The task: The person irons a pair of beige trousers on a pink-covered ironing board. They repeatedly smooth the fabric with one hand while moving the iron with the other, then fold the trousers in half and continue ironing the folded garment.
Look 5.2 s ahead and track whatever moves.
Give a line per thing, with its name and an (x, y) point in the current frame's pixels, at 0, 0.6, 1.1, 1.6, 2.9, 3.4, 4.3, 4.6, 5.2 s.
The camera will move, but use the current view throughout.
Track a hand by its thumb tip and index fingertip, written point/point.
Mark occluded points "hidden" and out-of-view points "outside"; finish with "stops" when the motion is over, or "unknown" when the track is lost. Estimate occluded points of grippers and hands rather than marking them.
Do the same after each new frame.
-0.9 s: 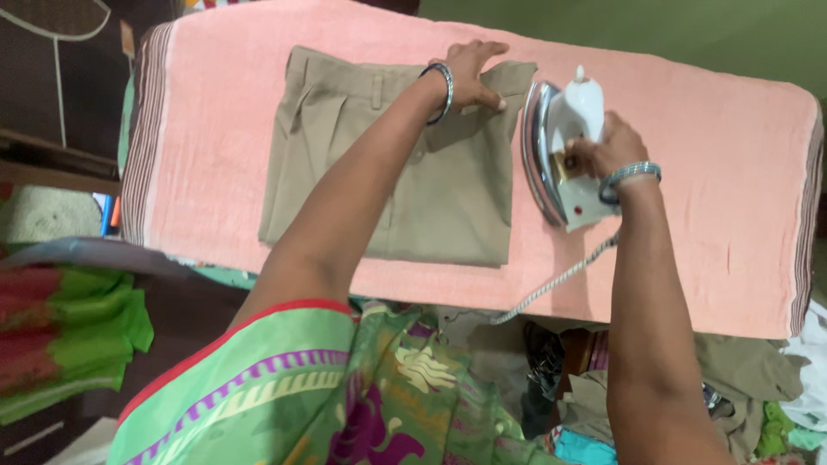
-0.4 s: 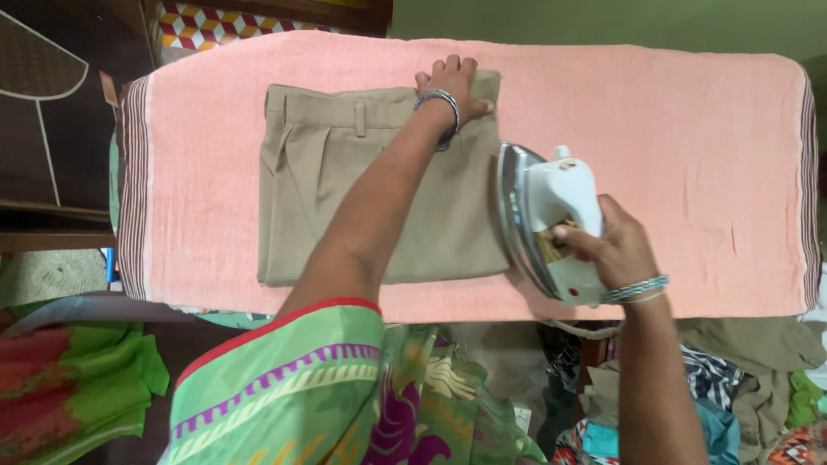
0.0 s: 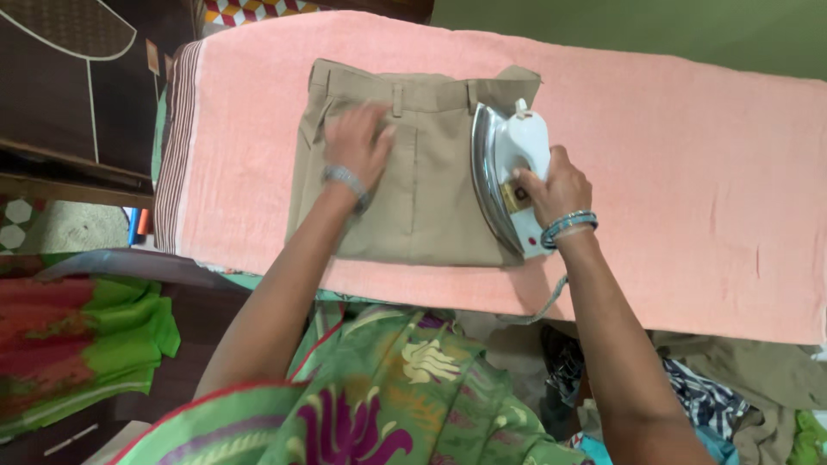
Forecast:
white and chrome iron: (512, 178) (530, 220) (460, 236) (328, 239) (406, 148) (432, 122) (464, 238) (401, 241) (536, 169)
left hand: (395, 139)/(389, 107) (318, 204)/(297, 176) (295, 234)/(289, 232) (231, 261)/(228, 253) (346, 222)/(315, 190) (347, 225)/(326, 190) (282, 222)/(285, 210) (290, 215)/(290, 221) (312, 193)/(301, 203)
right hand: (516, 171)/(546, 167) (533, 234)/(543, 211) (456, 265)/(467, 233) (289, 262)/(299, 227) (388, 151)/(407, 126) (409, 121)/(439, 98) (462, 262)/(472, 225) (390, 271)/(400, 234) (530, 168)/(557, 155)

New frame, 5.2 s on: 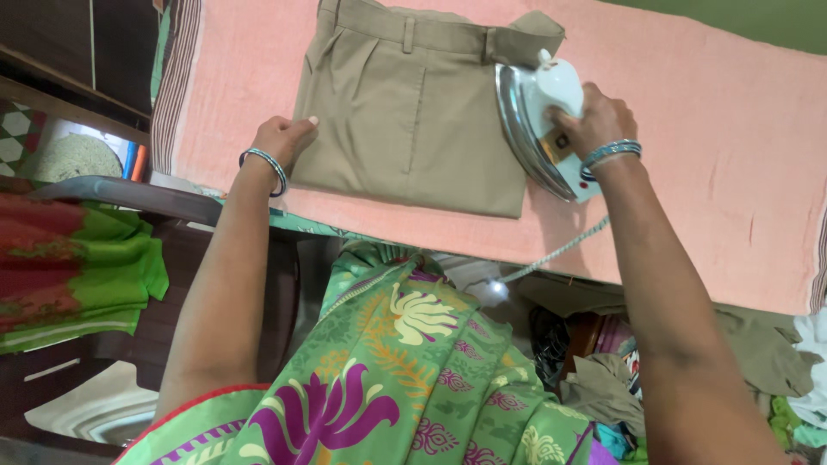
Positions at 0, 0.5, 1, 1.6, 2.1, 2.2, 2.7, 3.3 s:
white and chrome iron: (549, 127) (659, 134) (632, 149) (620, 160) stops
folded beige trousers: (420, 110) (420, 110) (420, 110) (417, 98) (407, 97) (402, 103) (319, 161) (144, 282)
left hand: (313, 122)/(301, 134) (335, 108)/(328, 110) (326, 107)/(319, 105) (339, 120)/(333, 112) (324, 136)/(319, 108) (323, 145)/(319, 119) (258, 226)/(249, 196) (131, 361)/(125, 340)
right hand: (548, 114)/(577, 104) (655, 115)/(692, 113) (571, 160)/(594, 143) (472, 172)/(524, 146) (461, 158)/(475, 143) (456, 162)/(468, 144) (402, 194)/(399, 161) (244, 260)/(224, 235)

